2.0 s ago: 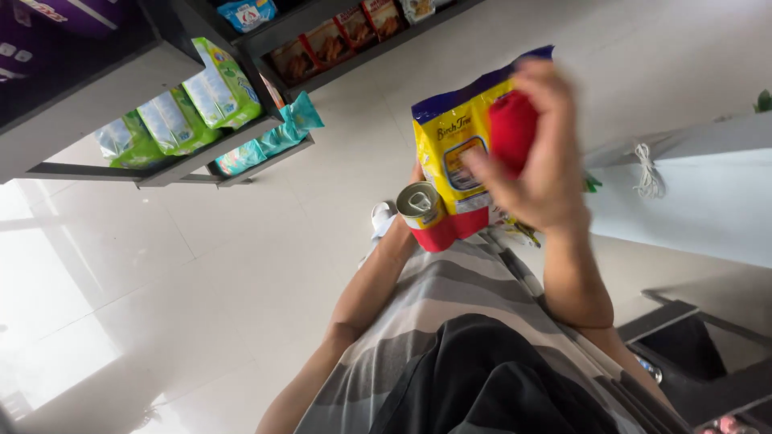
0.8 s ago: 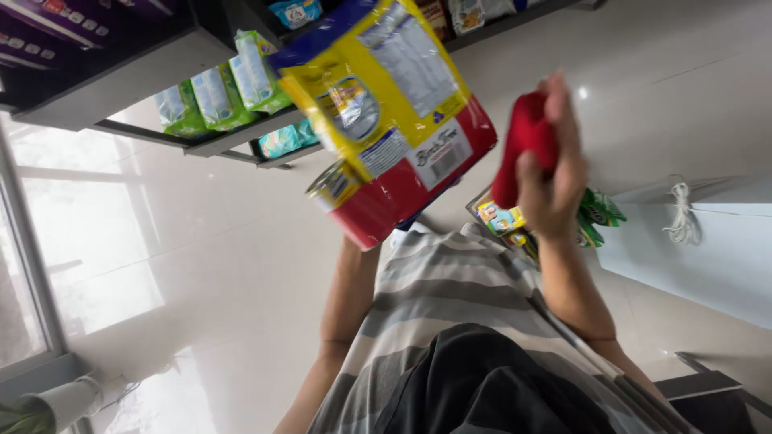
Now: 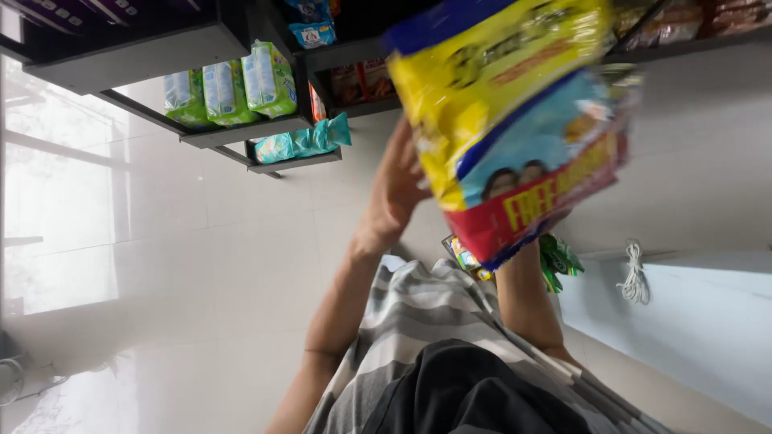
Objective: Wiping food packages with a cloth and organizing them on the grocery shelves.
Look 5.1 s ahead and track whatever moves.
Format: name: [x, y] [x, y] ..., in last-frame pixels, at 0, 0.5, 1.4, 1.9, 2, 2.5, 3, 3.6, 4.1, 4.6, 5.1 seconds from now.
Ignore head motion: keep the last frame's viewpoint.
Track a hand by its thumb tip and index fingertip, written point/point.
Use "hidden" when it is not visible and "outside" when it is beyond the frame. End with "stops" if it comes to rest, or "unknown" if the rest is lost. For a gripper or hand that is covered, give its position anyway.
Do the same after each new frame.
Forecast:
red cloth: [474, 178] [498, 163] [385, 176] [453, 174] [441, 148] [423, 37] outside [402, 6] [423, 66] [507, 245] [519, 363]
large Birch Tree pouch bundled with a can: [513, 121] [423, 166] [350, 218] [356, 152] [364, 114] [378, 1] outside outside outside stops
left hand: [421, 212]/[415, 124] [422, 211]/[415, 172] [346, 251]/[345, 214] [338, 183]/[331, 138] [344, 144]/[339, 103] [385, 26]/[359, 7] outside outside [398, 37]/[369, 10] [487, 212]/[491, 184] [510, 243]/[517, 226]
right hand: [547, 163]/[521, 138] [505, 156]/[520, 113] [383, 172]/[388, 138] [430, 166]/[430, 122] [413, 149]/[418, 96] [403, 21]/outside outside outside [417, 48]/[427, 32] [509, 226]/[531, 228] [530, 346]/[539, 356]

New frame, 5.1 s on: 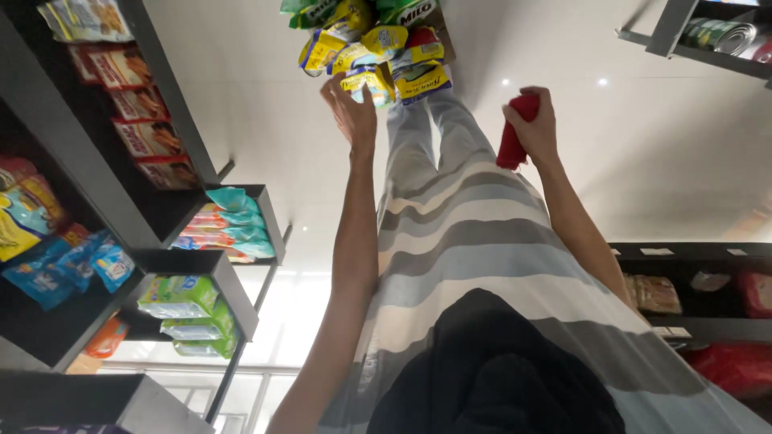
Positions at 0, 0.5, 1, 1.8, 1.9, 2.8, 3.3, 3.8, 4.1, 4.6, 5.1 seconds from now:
red cloth: [516, 130] [523, 148] [483, 113] [344, 131] [298, 177] outside [143, 396] [188, 350] [249, 355] [189, 213] [196, 286]
large Birch Tree pouch bundled with a can: [332, 40] [332, 40] [332, 40] [224, 160] [207, 220] outside [213, 333] [247, 324] [212, 328] [214, 315] [143, 369]
left hand: [365, 88]/[342, 74] [357, 101]/[321, 96] [317, 67]/[292, 41] [222, 195]/[212, 192] [208, 249]/[198, 248] outside/[169, 421] [260, 354]/[218, 326] [287, 364]/[253, 324] [279, 372]/[248, 330] [272, 379]/[242, 343] outside
right hand: [502, 108]/[520, 91] [507, 127]/[523, 110] [462, 99]/[472, 74] [306, 145]/[289, 113] [261, 203]/[220, 175] outside [143, 422]/outside [213, 373]/[165, 392] [257, 377]/[224, 402] [183, 241]/[170, 232] [211, 381]/[172, 384]

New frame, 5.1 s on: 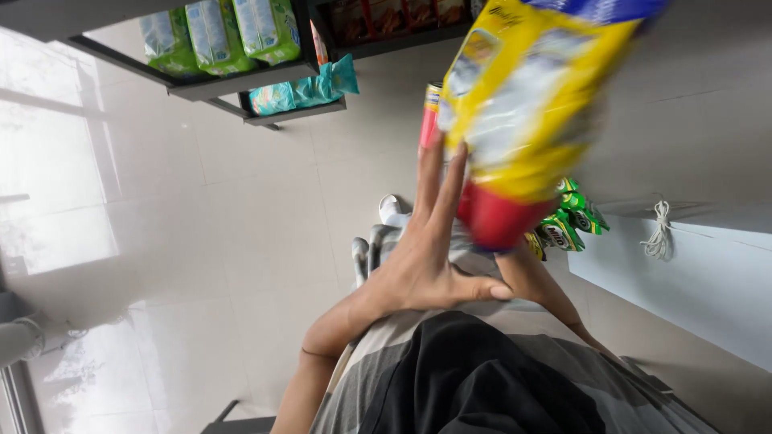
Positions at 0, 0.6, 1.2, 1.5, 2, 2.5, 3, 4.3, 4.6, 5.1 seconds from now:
red cloth: [483, 129] [441, 155] [574, 135] [578, 233] [558, 223] stops
large Birch Tree pouch bundled with a can: [525, 115] [377, 136] [444, 161] [474, 170] [498, 176] [395, 236] [404, 218] [428, 88] outside outside
left hand: [487, 245]/[429, 137] [360, 207]/[385, 162] [377, 223]/[394, 201] [394, 219]/[416, 207] [420, 228]/[437, 216] [375, 270]/[385, 243] [385, 261]/[397, 224] [419, 117]/[396, 89] [388, 26]/outside outside
right hand: [485, 170]/[499, 137] [431, 196]/[435, 163] [572, 121]/[592, 109] [576, 227]/[594, 220] [552, 206]/[563, 181] [703, 194]/[625, 135] [551, 230]/[508, 174] [457, 118]/[480, 83] [439, 8]/outside outside

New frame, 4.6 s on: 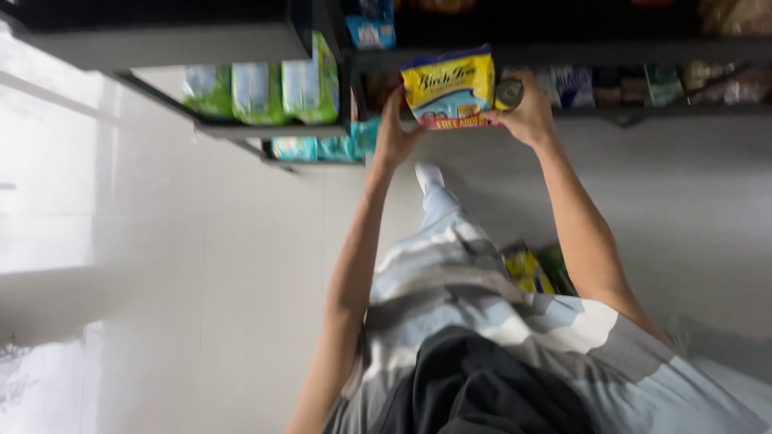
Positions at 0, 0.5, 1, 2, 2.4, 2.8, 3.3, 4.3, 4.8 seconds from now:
red cloth: [573, 341] [573, 341] [573, 341] [573, 341] [573, 341] [573, 341] [573, 341] [576, 320] [592, 339]
large Birch Tree pouch bundled with a can: [451, 90] [446, 9] [446, 28] [454, 23] stops
small yellow Birch Tree pouch: [536, 305] [536, 305] [536, 305] [536, 305] [536, 305] [536, 305] [536, 305] [526, 291] [506, 304]
left hand: [429, 118]/[401, 83] [429, 34]/outside [430, 43]/[412, 17] [423, 123]/[400, 90] [433, 239]/[429, 207] [460, 302]/[464, 275] [466, 313]/[465, 313] [512, 289]/[514, 272] [489, 311]/[488, 298]
right hand: [484, 113]/[505, 80] [465, 29]/[485, 0] [459, 43]/[478, 19] [467, 108]/[481, 77] [489, 248]/[494, 235] [532, 331]/[534, 322] [572, 342]/[563, 341] [572, 331]/[580, 324] [595, 349]/[602, 340]

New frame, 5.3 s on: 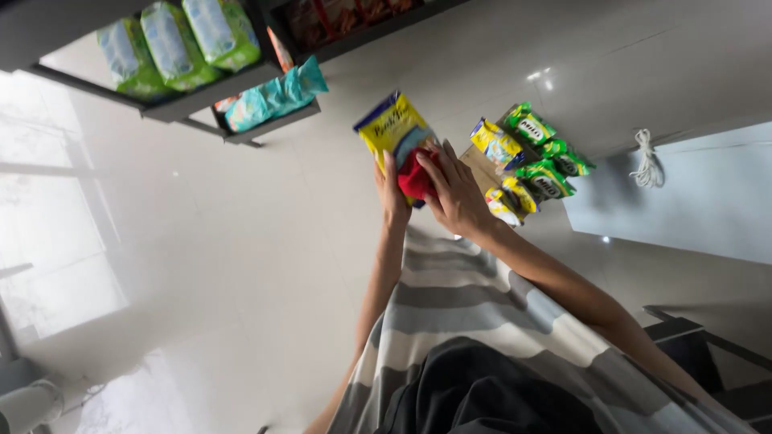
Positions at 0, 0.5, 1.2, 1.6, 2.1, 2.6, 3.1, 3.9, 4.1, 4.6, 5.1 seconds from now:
red cloth: [417, 175] [385, 160] [461, 116] [501, 76] [556, 40] [485, 88] [456, 68] outside outside outside outside
small yellow Birch Tree pouch: [396, 139] [375, 147] [414, 150] [462, 139] [466, 125] [425, 102] [388, 74] outside outside outside outside
left hand: [388, 155]/[397, 140] [365, 168]/[364, 145] [432, 202]/[407, 148] [451, 169]/[449, 111] [458, 143]/[418, 102] [405, 108]/[400, 102] [361, 62]/[364, 55] outside outside outside outside
right hand: [423, 196]/[422, 153] [378, 185]/[385, 163] [441, 143]/[409, 125] [501, 103]/[495, 82] [587, 52]/outside [459, 98]/[476, 54] [422, 86]/[438, 40] outside outside outside outside

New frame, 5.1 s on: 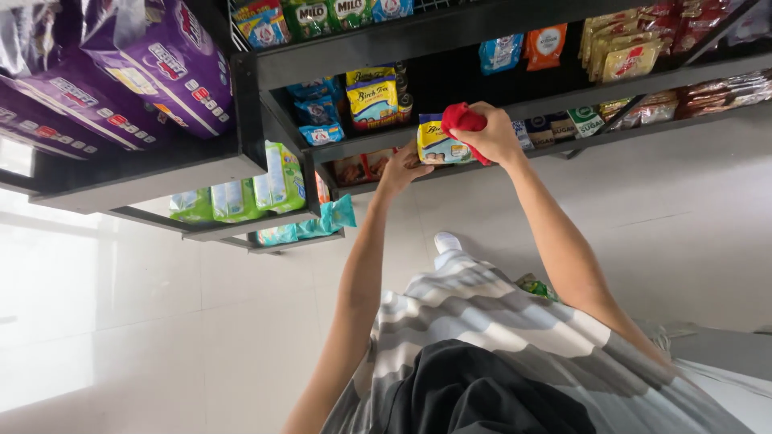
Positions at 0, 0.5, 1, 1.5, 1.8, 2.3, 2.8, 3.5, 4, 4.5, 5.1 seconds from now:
red cloth: [464, 125] [471, 142] [455, 124] [452, 119] [451, 105] [447, 75] [441, 72] [479, 180] [521, 350] [532, 416] [555, 393]
small yellow Birch Tree pouch: [442, 140] [444, 102] [441, 85] [440, 78] [442, 69] [434, 43] [429, 38] [446, 57] hidden hidden hidden
left hand: [433, 171]/[426, 140] [430, 132]/[425, 128] [431, 107]/[420, 105] [432, 98]/[417, 91] [435, 91]/[420, 78] [432, 74]/[414, 48] [428, 64]/[408, 41] [462, 169]/[456, 146] [493, 325]/[498, 307] [516, 361]/[530, 346] [535, 356]/[534, 351]
right hand: [453, 131]/[461, 114] [458, 142]/[466, 119] [443, 126]/[456, 99] [441, 119]/[457, 95] [443, 106]/[458, 82] [439, 75]/[452, 55] [432, 72]/[445, 49] [468, 180]/[475, 153] [511, 350]/[524, 334] [528, 406]/[537, 396] [551, 388]/[572, 365]

